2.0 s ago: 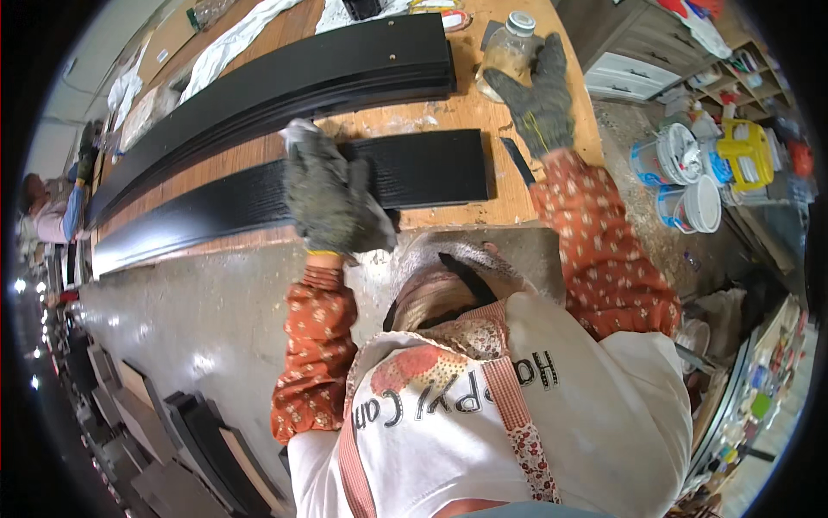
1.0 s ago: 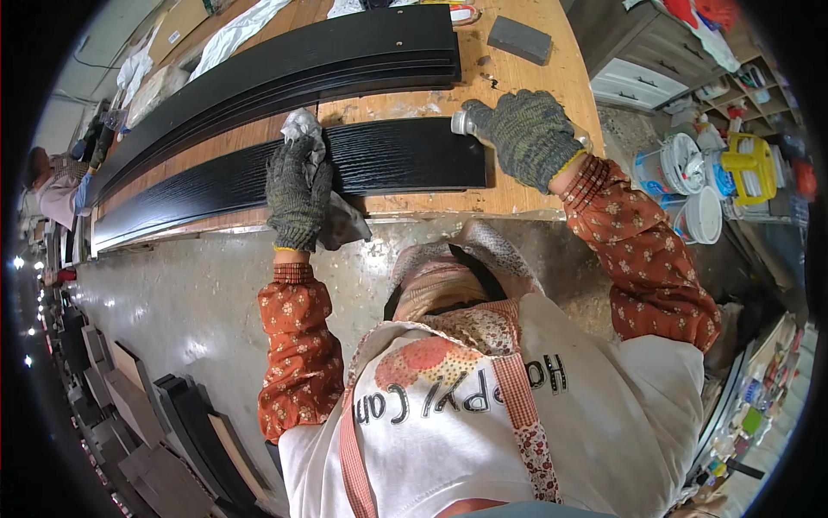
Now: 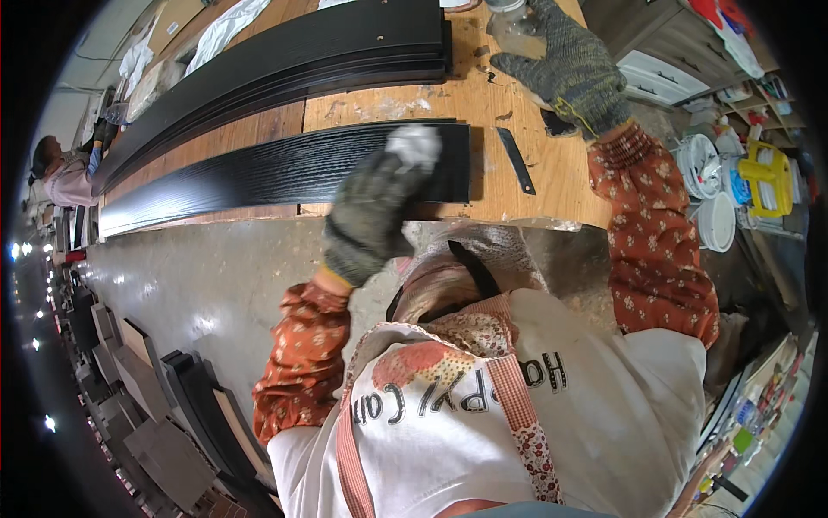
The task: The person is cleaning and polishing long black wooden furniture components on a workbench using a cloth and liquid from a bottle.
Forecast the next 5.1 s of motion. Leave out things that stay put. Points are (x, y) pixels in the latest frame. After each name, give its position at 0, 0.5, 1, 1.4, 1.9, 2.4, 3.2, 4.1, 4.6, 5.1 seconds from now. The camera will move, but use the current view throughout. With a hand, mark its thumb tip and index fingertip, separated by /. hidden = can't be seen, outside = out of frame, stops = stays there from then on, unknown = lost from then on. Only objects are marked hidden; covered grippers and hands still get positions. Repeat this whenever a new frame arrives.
white-grey wiping cloth: (411, 149) (368, 140) (298, 211) (214, 191) (261, 162) (232, 182) (177, 216) (149, 174) (167, 166) (194, 197)
clear plastic bottle with white cap: (515, 28) (503, 44) (521, 32) (553, 40) (490, 85) (425, 139) (239, 190) (242, 148) (395, 140) (431, 147)
left hand: (405, 202)/(418, 154) (394, 186)/(411, 136) (368, 176)/(367, 138) (227, 192)/(204, 165) (307, 152)/(312, 116) (278, 166)/(275, 131) (155, 203)/(168, 181) (163, 202)/(148, 176) (187, 179)/(181, 160) (230, 169)/(223, 140)
right hand: (501, 65)/outside (479, 44)/outside (492, 33)/outside (523, 43)/(573, 19) (463, 84)/(501, 41) (392, 148)/(448, 86) (248, 217)/(226, 180) (230, 178)/(240, 121) (358, 142)/(417, 110) (404, 134)/(457, 119)

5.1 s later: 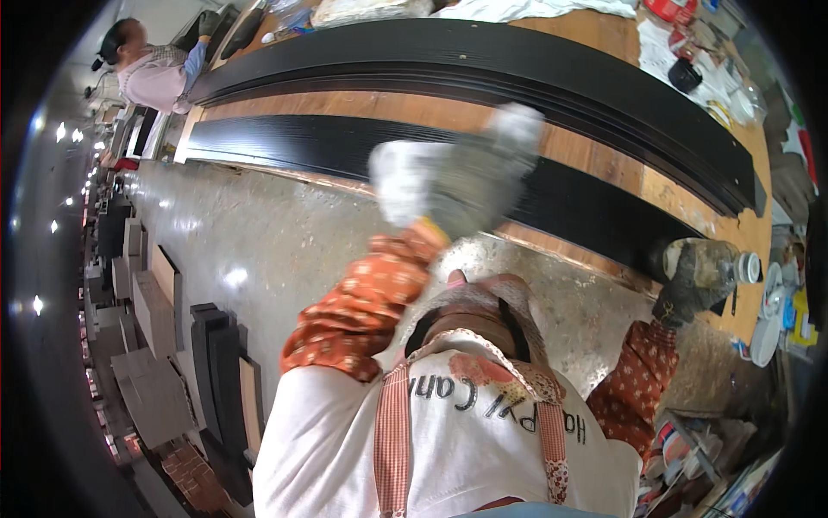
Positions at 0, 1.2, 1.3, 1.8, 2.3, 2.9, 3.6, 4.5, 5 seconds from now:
white-grey wiping cloth: (420, 175) (310, 143) (297, 137) (275, 124) (385, 131) (421, 133) (413, 132) (281, 142) (286, 135)
clear plastic bottle with white cap: (705, 264) (585, 192) (558, 175) (515, 170) (771, 251) (760, 238) stops
thin black scraper blade: (734, 302) (734, 302) (734, 302) (734, 302) (732, 289) (730, 275) (726, 316) (634, 227) (666, 251)
left hand: (494, 169)/(509, 133) (359, 175)/(360, 118) (344, 177)/(349, 118) (274, 167)/(277, 116) (381, 196)/(391, 120) (416, 197)/(454, 120) (405, 205)/(434, 119) (284, 134)/(285, 119) (298, 134)/(298, 114)
right hand: (692, 244)/(727, 254) (562, 177)/(605, 175) (538, 161)/(573, 158) (468, 172)/(544, 153) (747, 225)/(781, 254) (721, 286)/(734, 269) (719, 324)/(724, 311) (609, 209)/(614, 213) (580, 192)/(585, 195)

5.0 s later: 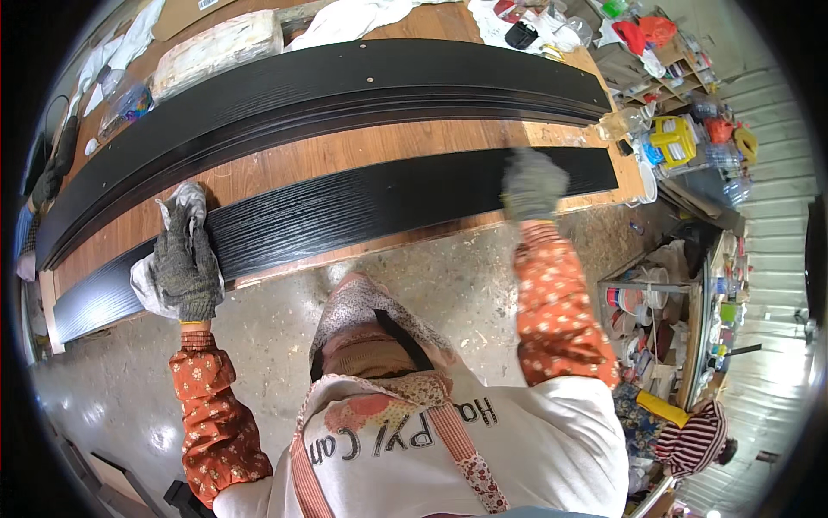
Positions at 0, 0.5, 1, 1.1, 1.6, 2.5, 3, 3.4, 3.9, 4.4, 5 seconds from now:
white-grey wiping cloth: (179, 240) (177, 235) (178, 234) (178, 236) (102, 285) (95, 285) (92, 294) (87, 305) (75, 304) (96, 323) (102, 338)
thin black scraper blade: (577, 170) (589, 171) hidden hidden hidden (305, 202) (239, 213) hidden hidden hidden (60, 310)
left hand: (193, 231)/(181, 207) (186, 234)/(179, 212) (193, 233)/(176, 211) (194, 235)/(180, 214) (114, 295)/(99, 268) (120, 331)/(98, 265) (119, 331)/(99, 268) (108, 325)/(91, 288) (82, 314)/(71, 300) (107, 341)/(96, 325) (114, 357)/(100, 340)
right hand: (498, 160)/(501, 160) (575, 171)/(575, 164) (490, 163)/(490, 156) (524, 158)/(524, 150) (264, 228)/(262, 212) (361, 210)/(364, 185) (305, 209)/(311, 192) (174, 262)/(174, 249) (125, 275)/(121, 264) (129, 252)/(129, 242) (92, 290)/(86, 283)

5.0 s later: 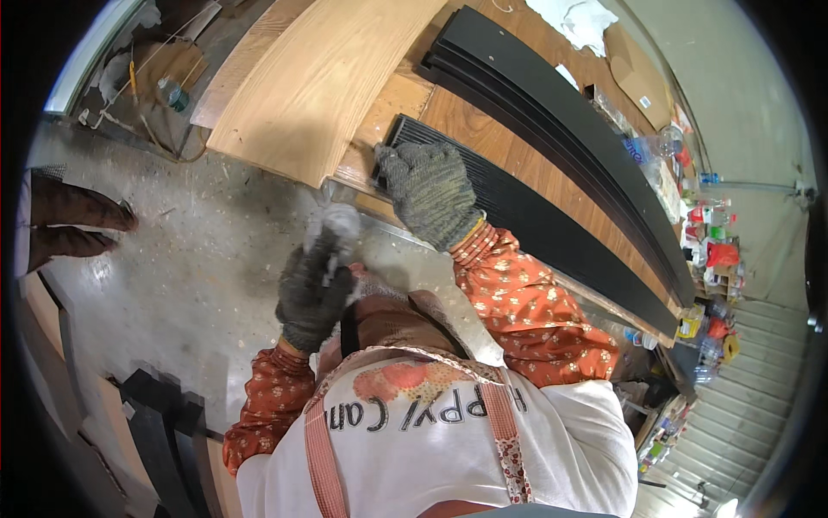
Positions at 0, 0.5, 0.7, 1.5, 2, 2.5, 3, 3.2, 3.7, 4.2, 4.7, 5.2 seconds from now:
white-grey wiping cloth: (333, 233) (342, 246) (350, 244) (351, 239) (346, 239) (343, 238) (377, 199) (433, 219) (625, 238) (567, 225) (613, 268) (619, 268)
thin black scraper blade: (379, 153) (393, 126) (399, 115) (436, 133) (407, 119) (403, 116) (527, 209) (558, 238) (606, 288) (625, 334) (660, 308) (678, 326)
left hand: (344, 274)/(328, 234) (422, 261)/(444, 225) (418, 261)/(440, 227) (410, 255)/(433, 219) (410, 255)/(429, 223) (405, 255)/(425, 222) (377, 249)/(391, 206) (412, 234)/(448, 198) (613, 258)/(636, 228) (548, 244)/(575, 222) (598, 292)/(616, 271) (606, 283)/(622, 261)
right hand: (409, 172)/(396, 148) (406, 163)/(388, 141) (414, 156)/(398, 126) (442, 158)/(439, 136) (422, 141)/(419, 118) (417, 149)/(408, 123) (397, 148)/(394, 131) (492, 180)/(494, 162) (600, 299)/(606, 290) (618, 338)/(623, 332) (653, 318)/(660, 312) (675, 330)/(677, 326)

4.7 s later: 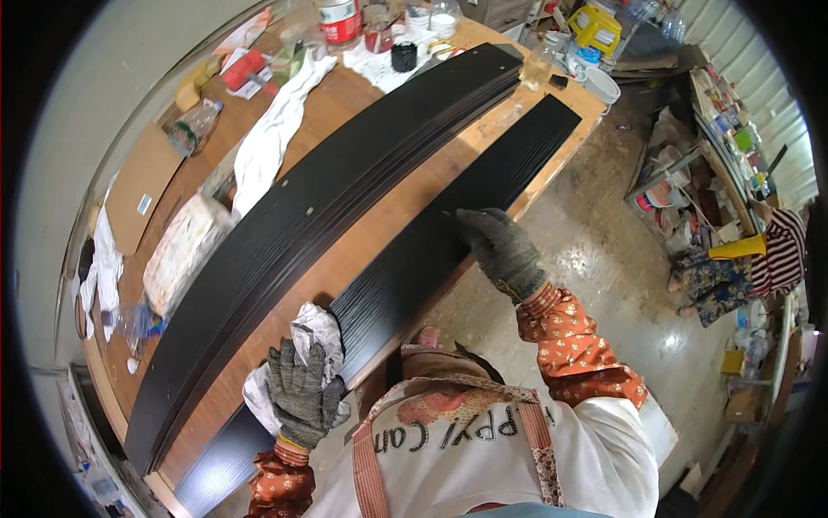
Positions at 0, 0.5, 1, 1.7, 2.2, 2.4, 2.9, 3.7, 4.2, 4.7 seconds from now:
white-grey wiping cloth: (308, 352) (288, 369) (437, 216) (469, 363) (392, 455) (398, 486) (457, 497) (266, 455) (287, 410) (441, 249)
clear plastic bottle with white cap: (538, 65) (538, 65) (538, 65) (538, 51) (456, 214) (409, 266) (249, 426) (499, 161) (527, 141) (528, 144)
thin black scraper blade: (452, 215) (589, 80) stops
left hand: (334, 389)/(312, 351) (320, 378)/(282, 357) (459, 234)/(431, 208) (442, 406)/(423, 394) (378, 495)/(372, 475) (389, 517)/(382, 502) outside/(444, 517) (260, 414)/(234, 415) (315, 370)/(289, 357) (499, 219)/(472, 184)
right hand: (472, 234)/(467, 211) (577, 106)/(572, 99) (546, 90)/(549, 63) (527, 54)/(525, 37) (480, 210)/(430, 189) (439, 247)/(383, 239) (263, 410)/(241, 400) (490, 184)/(467, 127) (512, 163)/(506, 117) (512, 169)/(506, 122)

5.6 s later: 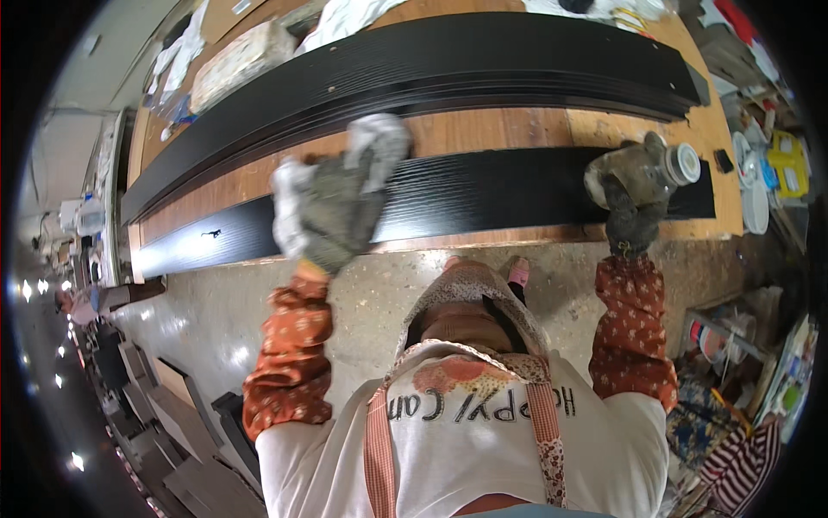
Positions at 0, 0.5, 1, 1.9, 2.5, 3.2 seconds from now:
white-grey wiping cloth: (343, 175) (418, 162) (437, 208) (467, 181) (533, 174) (419, 200)
clear plastic bottle with white cap: (638, 175) (545, 177) (511, 205) (530, 176) (679, 187) (680, 185)
left hand: (371, 185)/(365, 151) (391, 182)/(379, 153) (397, 213)/(409, 181) (474, 173)/(439, 119) (597, 187)/(598, 140) (460, 176)/(445, 133)
right hand: (604, 178)/(648, 147) (555, 205)/(569, 135) (523, 240)/(534, 163) (529, 218)/(524, 158) (650, 192)/(674, 152) (648, 191)/(664, 160)

